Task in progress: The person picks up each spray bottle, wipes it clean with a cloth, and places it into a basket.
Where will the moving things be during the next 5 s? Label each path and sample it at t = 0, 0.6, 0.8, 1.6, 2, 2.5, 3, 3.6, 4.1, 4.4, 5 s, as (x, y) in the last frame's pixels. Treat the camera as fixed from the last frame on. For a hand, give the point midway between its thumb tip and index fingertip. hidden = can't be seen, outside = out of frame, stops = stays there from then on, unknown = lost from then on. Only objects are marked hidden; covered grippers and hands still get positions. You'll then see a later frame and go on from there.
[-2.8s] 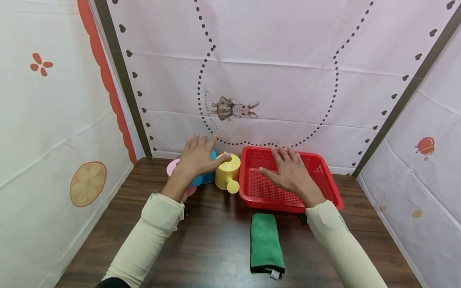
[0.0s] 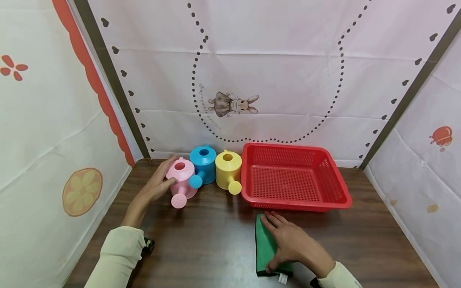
pink toy watering can: (182, 177) (183, 178) (184, 179) (183, 181) (182, 182) (183, 185) (183, 191) (183, 194) (183, 196) (183, 196) (176, 195)
green cloth: (266, 247) (266, 247) (266, 247) (261, 249) (260, 249) (260, 249) (259, 240) (258, 234) (257, 234) (258, 234) (260, 230)
left hand: (171, 167) (175, 171) (175, 172) (176, 177) (175, 177) (176, 180) (176, 185) (175, 189) (176, 189) (175, 189) (171, 190)
right hand: (253, 239) (252, 240) (252, 240) (252, 242) (252, 242) (252, 242) (252, 237) (254, 235) (252, 231) (252, 232) (253, 227)

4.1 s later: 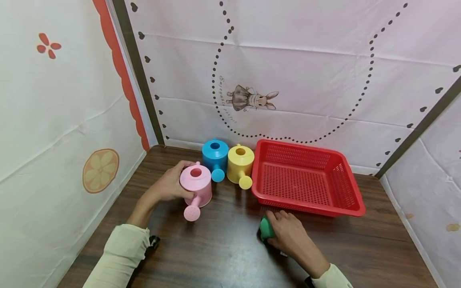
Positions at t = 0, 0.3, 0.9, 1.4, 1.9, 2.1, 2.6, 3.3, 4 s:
pink toy watering can: (197, 185) (196, 185) (191, 182) (192, 171) (216, 163) (234, 168) (248, 174) (241, 180) (246, 178)
green cloth: (267, 230) (267, 229) (271, 225) (289, 202) (298, 177) (295, 172) (284, 170) (264, 179) (276, 166)
left hand: (188, 178) (188, 178) (183, 179) (183, 171) (201, 167) (216, 170) (234, 176) (236, 181) (229, 180)
right hand: (259, 227) (260, 228) (260, 223) (276, 197) (283, 175) (281, 170) (269, 171) (246, 179) (260, 167)

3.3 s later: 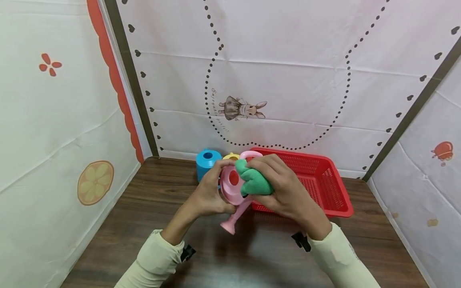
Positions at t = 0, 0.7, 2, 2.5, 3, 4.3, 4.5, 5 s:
pink toy watering can: (234, 183) (238, 181) (233, 181) (235, 179) (234, 180) (228, 174) stops
green cloth: (254, 181) (266, 169) (251, 176) (266, 170) (263, 172) (259, 171) (262, 171) (256, 176)
left hand: (229, 185) (222, 184) (225, 182) (219, 179) (221, 179) (214, 175) (214, 174) (218, 175)
right hand: (237, 182) (251, 170) (235, 176) (251, 169) (248, 171) (244, 171) (248, 170) (242, 176)

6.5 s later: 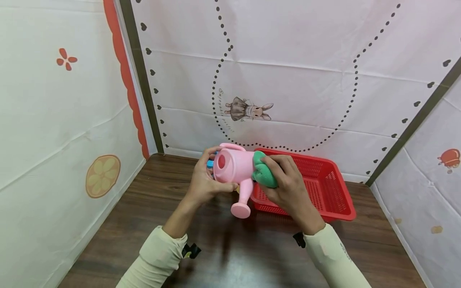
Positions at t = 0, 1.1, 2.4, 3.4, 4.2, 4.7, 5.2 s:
pink toy watering can: (236, 166) (235, 166) (246, 163) (245, 165) (242, 158) stops
green cloth: (264, 172) (253, 174) (279, 174) (280, 161) (278, 169) (281, 161) (277, 172)
left hand: (221, 166) (227, 167) (221, 159) stops
right hand: (250, 171) (239, 173) (263, 166) (265, 155) (263, 161) (267, 155) (262, 165)

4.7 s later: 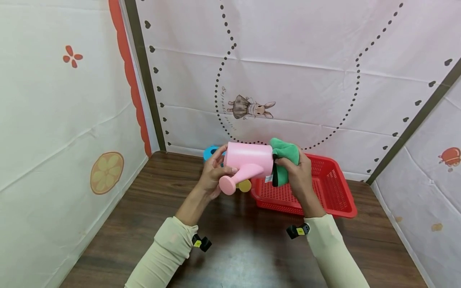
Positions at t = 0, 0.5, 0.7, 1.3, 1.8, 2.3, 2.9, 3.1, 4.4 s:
pink toy watering can: (249, 160) (246, 159) (245, 157) (246, 157) (242, 156) (238, 153) stops
green cloth: (284, 158) (279, 169) (280, 168) (267, 169) (257, 174) (263, 174) (243, 175) (242, 175) (253, 168)
left hand: (224, 154) (223, 154) (221, 154) (224, 157) (224, 157) (218, 154) stops
right hand: (269, 152) (264, 162) (265, 161) (252, 168) (242, 175) (249, 173) (229, 181) (230, 180) (240, 172)

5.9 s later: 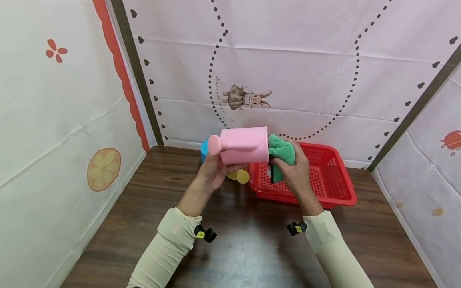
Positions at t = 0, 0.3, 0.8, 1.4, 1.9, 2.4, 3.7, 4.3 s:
pink toy watering can: (243, 146) (245, 148) (248, 153) (242, 147) (244, 148) (243, 153) (241, 155) (248, 155)
left hand: (222, 138) (223, 139) (225, 146) (221, 142) (221, 138) (220, 142) (218, 136) (225, 153)

